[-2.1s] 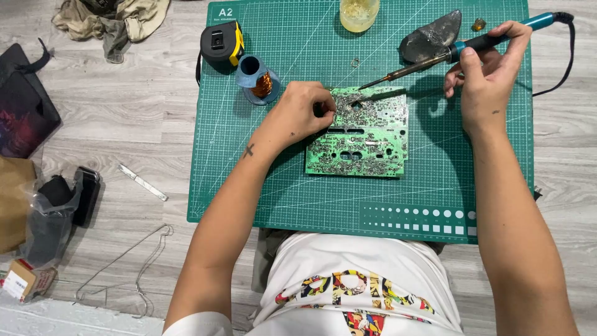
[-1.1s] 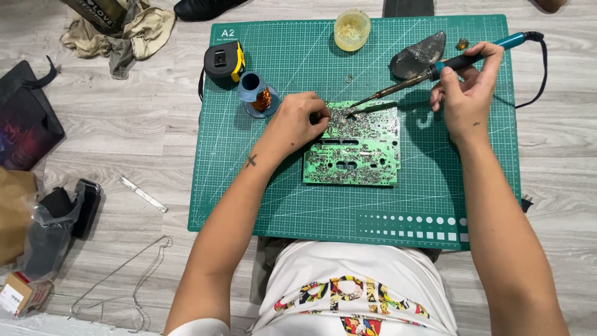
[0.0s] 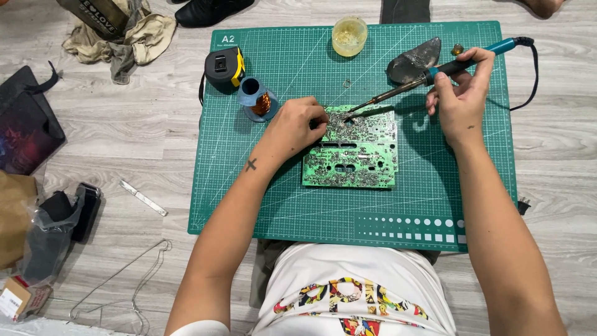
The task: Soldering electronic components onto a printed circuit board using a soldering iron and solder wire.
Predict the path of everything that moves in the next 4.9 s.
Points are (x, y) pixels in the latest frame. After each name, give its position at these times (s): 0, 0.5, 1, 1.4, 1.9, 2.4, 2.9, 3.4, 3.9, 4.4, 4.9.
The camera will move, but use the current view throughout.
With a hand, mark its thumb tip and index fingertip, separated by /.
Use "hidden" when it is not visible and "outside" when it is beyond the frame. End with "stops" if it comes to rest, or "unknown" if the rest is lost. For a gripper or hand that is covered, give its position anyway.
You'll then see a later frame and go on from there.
teal and black soldering iron: (435, 75) (436, 75) (448, 84) (443, 91) stops
small piece of thin metal wire: (332, 121) (333, 121) (335, 123) (336, 125) (348, 132) (354, 130) stops
left hand: (322, 125)/(323, 122) (321, 126)/(322, 123) (325, 127)/(328, 124) (326, 129)/(326, 124) (340, 133)/(342, 129) (345, 132)/(347, 128) stops
right hand: (440, 77)/(465, 57) (441, 78)/(470, 56) (450, 68)/(461, 66) (423, 92)/(422, 82) (429, 88)/(428, 93) (431, 87)/(432, 92) (430, 87)/(430, 92) (430, 88)/(429, 92) (427, 88)/(427, 93) stops

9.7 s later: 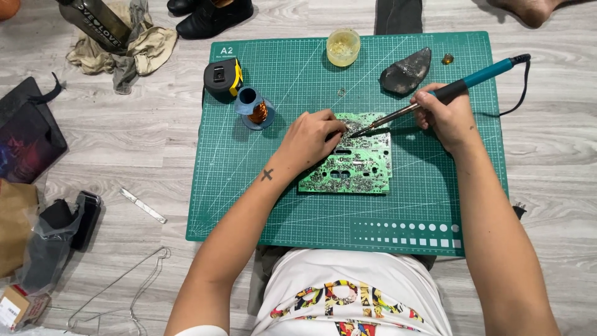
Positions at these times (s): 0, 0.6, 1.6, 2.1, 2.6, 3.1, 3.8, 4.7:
teal and black soldering iron: (434, 96) (429, 95) (417, 100) stops
small piece of thin metal wire: (346, 133) (341, 113) (350, 127) (350, 126) (350, 123) stops
left hand: (339, 133)/(343, 130) (336, 115)/(339, 113) (347, 128)/(347, 126) (346, 129)/(346, 130) (347, 125)/(346, 130) stops
right hand: (418, 91)/(417, 98) (419, 91)/(427, 100) (353, 135)/(352, 126) (356, 129)/(355, 128) (355, 127)/(355, 125) (353, 127)/(352, 125) (355, 125)/(352, 127) (357, 125)/(355, 129)

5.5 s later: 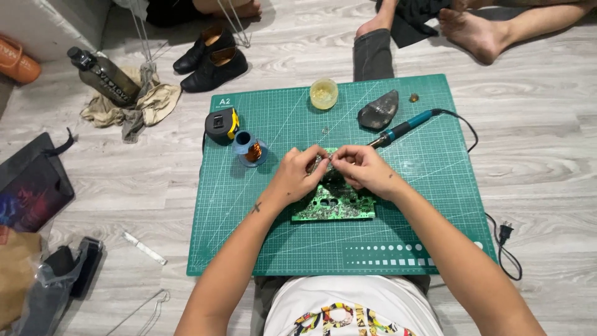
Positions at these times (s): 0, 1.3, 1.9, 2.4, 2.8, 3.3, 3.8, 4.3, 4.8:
left hand: (326, 162)/(325, 162) (329, 164)/(328, 162) (325, 171)/(325, 169) (313, 164)/(313, 163) (321, 160)/(326, 154) (328, 159)/(329, 156) (328, 163)/(330, 160) (324, 156)/(325, 154) (326, 158)/(324, 157)

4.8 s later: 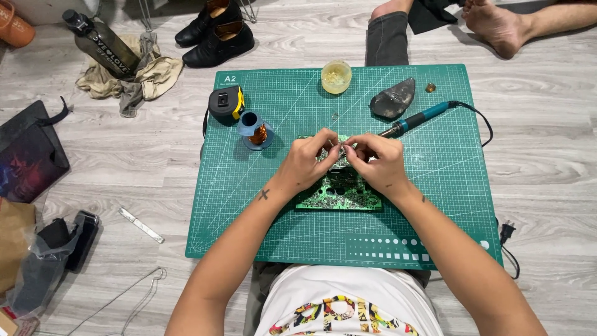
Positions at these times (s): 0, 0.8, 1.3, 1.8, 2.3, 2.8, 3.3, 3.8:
left hand: (340, 145)/(338, 144) (338, 145)/(335, 147) (338, 143)/(337, 145) (337, 144)/(334, 149) (336, 143)/(335, 146) (334, 138)/(331, 142) (330, 137)/(329, 139) (338, 142)/(335, 143)
right hand: (347, 144)/(346, 144) (346, 148)/(341, 148) (347, 147)/(344, 148) (347, 147)/(342, 148) (346, 147)/(342, 147) (343, 149)/(336, 142) (337, 163)/(332, 136) (352, 144)/(346, 136)

